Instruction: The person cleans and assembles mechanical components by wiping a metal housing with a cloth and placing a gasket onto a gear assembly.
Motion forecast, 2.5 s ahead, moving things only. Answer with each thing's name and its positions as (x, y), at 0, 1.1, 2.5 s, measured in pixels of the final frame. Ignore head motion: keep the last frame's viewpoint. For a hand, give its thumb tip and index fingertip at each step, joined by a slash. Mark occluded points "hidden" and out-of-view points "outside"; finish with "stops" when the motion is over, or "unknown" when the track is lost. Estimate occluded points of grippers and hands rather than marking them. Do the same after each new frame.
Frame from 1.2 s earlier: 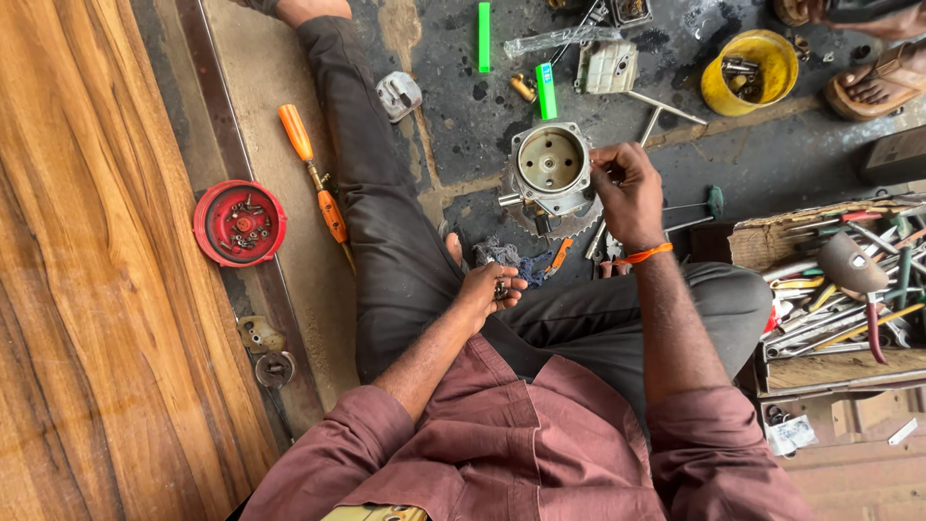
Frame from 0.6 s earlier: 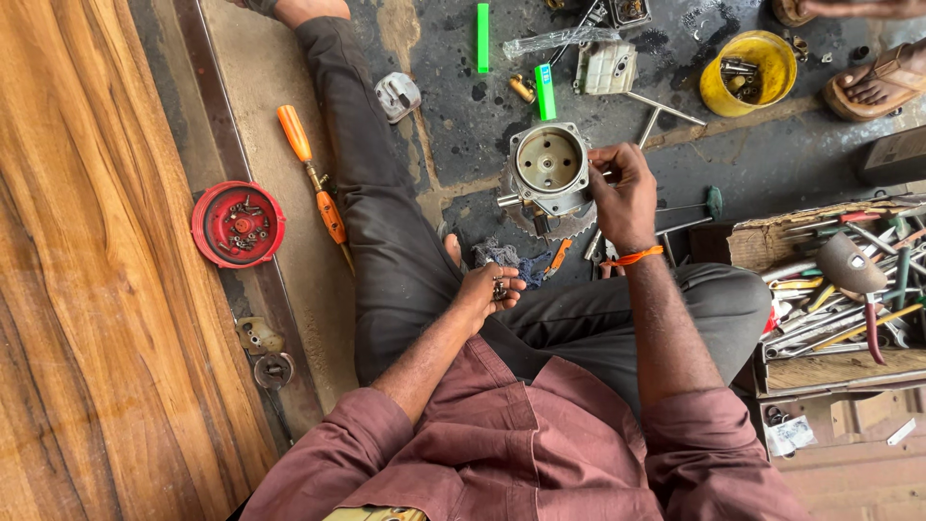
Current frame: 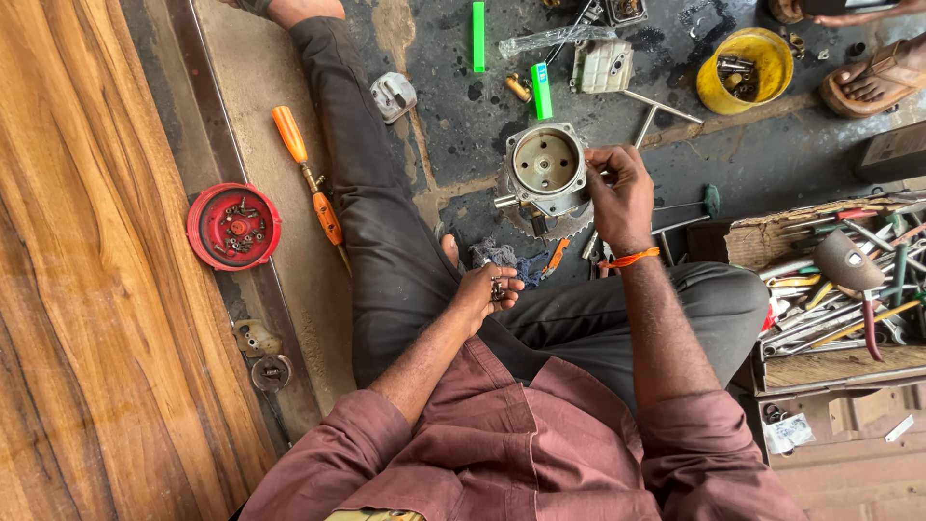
left hand: (495, 269)/(514, 274) (492, 274)/(510, 270) (523, 261)/(525, 267)
right hand: (586, 168)/(585, 160) (524, 229)/(603, 180) (584, 217)/(588, 205)

